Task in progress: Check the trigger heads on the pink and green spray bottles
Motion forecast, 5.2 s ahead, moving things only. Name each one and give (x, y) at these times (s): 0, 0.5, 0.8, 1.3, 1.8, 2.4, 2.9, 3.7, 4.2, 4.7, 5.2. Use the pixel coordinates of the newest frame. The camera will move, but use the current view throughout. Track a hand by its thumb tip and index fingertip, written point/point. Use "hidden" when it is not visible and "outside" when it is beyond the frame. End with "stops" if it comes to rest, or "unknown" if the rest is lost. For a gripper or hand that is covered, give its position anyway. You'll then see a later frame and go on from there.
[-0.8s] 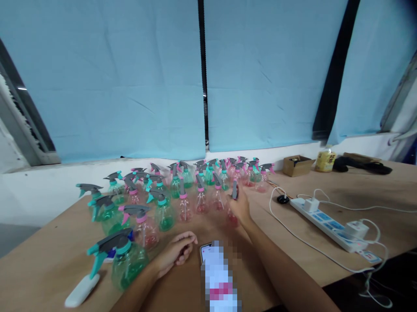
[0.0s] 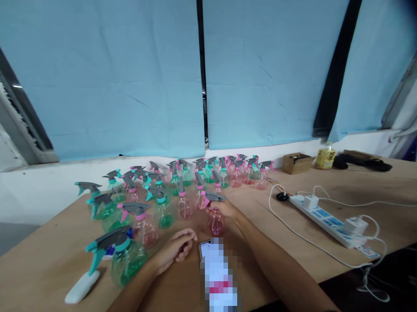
pink spray bottle: (216, 219) (215, 218) (215, 218) (215, 219) (215, 217) (244, 204) (240, 195) stops
green spray bottle: (127, 258) (127, 258) (127, 258) (127, 258) (127, 258) (127, 258) (127, 258) (127, 258) (153, 246) (171, 238) (203, 217)
left hand: (195, 234)/(194, 241) (194, 237)/(194, 241) (194, 235)/(194, 240) (194, 236)/(194, 240) (195, 235)/(195, 240) (194, 233)/(195, 240) (192, 234)/(194, 239) (190, 249)/(191, 259) unknown
right hand: (211, 207)/(207, 208) (210, 208)/(207, 207) (210, 208)/(207, 207) (210, 207)/(207, 206) (209, 205)/(208, 204) (239, 193)/(239, 187) (237, 192)/(241, 182) (223, 213)/(218, 213) (222, 206)/(217, 202) (209, 214)/(202, 210) (197, 207)/(192, 198)

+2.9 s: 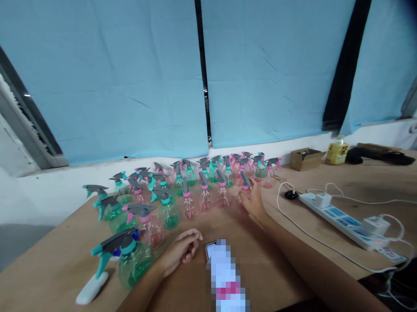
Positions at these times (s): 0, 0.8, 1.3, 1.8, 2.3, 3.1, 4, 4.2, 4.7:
green spray bottle: (134, 260) (134, 260) (159, 248) (178, 238) (210, 217) (220, 213) stops
left hand: (198, 235)/(200, 240) (196, 251)/(198, 261) unknown
right hand: (243, 191)/(247, 180) (229, 213)/(224, 213) (228, 206)/(223, 202) (214, 214)/(208, 210) (202, 207)/(197, 198) (213, 202)/(204, 200) stops

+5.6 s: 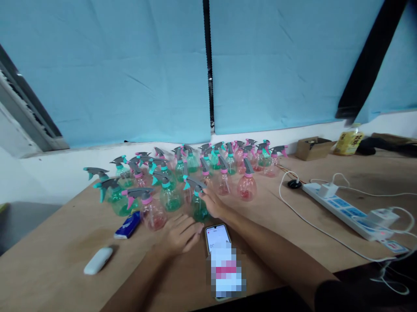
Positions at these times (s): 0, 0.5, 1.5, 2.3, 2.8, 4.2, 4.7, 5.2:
green spray bottle: (200, 203) (172, 221) (147, 236) (147, 236) (147, 236) (147, 236) (142, 234) (136, 236)
pink spray bottle: (152, 211) (152, 211) (146, 209) (155, 203) (197, 191) (212, 201) stops
left hand: (198, 231)/(202, 228) (208, 244)/(213, 242) (205, 237)/(206, 235) (206, 237)/(208, 235) (206, 239)/(209, 237) (200, 228)/(203, 228) (183, 208)/(180, 205) (176, 207)/(174, 207)
right hand: (200, 193)/(193, 192) (177, 217)/(172, 204) (145, 193)/(146, 184) (160, 187)/(159, 184) (196, 170)/(197, 169) (206, 191)/(201, 192) (205, 190)/(198, 190) (204, 191)/(197, 189)

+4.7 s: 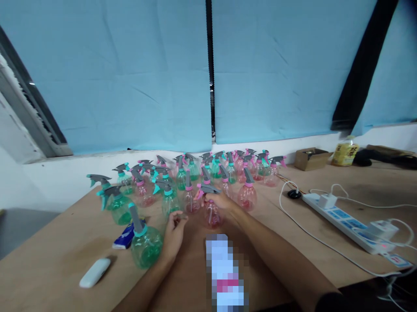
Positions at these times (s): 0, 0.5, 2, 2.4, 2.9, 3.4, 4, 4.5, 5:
green spray bottle: (145, 243) (139, 245) (137, 249) stops
pink spray bottle: (212, 210) (212, 210) (193, 214) (169, 218) (165, 218) (157, 220) stops
green spray bottle: (170, 201) (170, 201) (170, 201) (170, 201) (170, 201) (165, 202) (160, 177) (196, 188) (211, 204)
left hand: (186, 217)/(182, 214) (178, 216)/(176, 215) (202, 238)/(202, 240) (197, 229)/(199, 233) (191, 221)/(190, 217) (186, 218)/(181, 211) (189, 218)/(183, 213) (188, 217)/(184, 213) (191, 218)/(185, 208)
right hand: (207, 199)/(201, 199) (206, 199)/(199, 198) (185, 200)/(188, 204) (161, 204)/(169, 207) (168, 183)/(166, 190) (162, 193)/(162, 194) (167, 175)/(161, 161) (205, 166)/(202, 160) (211, 189)/(213, 180)

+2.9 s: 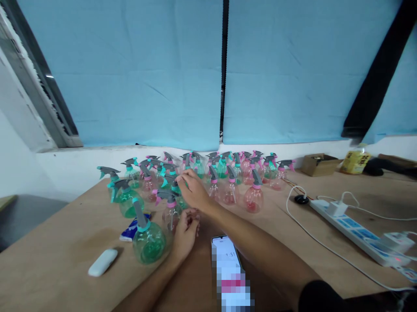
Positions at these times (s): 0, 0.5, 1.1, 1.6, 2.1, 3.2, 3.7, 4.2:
green spray bottle: (177, 195) (178, 197) (182, 170) (212, 185) (221, 203) (217, 212) stops
left hand: (199, 218)/(197, 214) (194, 215)/(188, 208) (196, 215)/(190, 210) (196, 214)/(191, 210) (198, 215)/(192, 205) (201, 215)/(200, 212) (203, 217)/(202, 223) (204, 218)/(202, 224)
right hand: (179, 178)/(176, 185) (170, 189)/(170, 189) (179, 170)/(174, 156) (217, 164)/(214, 158) (219, 188)/(222, 179) (213, 199)/(207, 200) stops

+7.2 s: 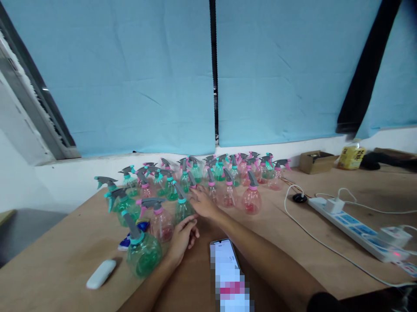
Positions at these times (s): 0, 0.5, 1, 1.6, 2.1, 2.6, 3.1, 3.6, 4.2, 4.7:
pink spray bottle: (194, 190) (194, 190) (197, 196) (209, 201) (219, 212) (219, 214) stops
left hand: (196, 220)/(198, 215) (195, 221)/(194, 215) (196, 220)/(191, 211) (196, 220)/(191, 211) (196, 219)/(192, 214) (198, 221)/(197, 223) stops
right hand: (191, 198)/(186, 190) (194, 198)/(189, 189) (193, 197)/(188, 190) (203, 196)/(208, 190) (211, 196)/(208, 191) (211, 204)/(204, 201) (211, 203)/(207, 204) (211, 204)/(205, 203) (210, 204)/(205, 203) (210, 204)/(208, 204)

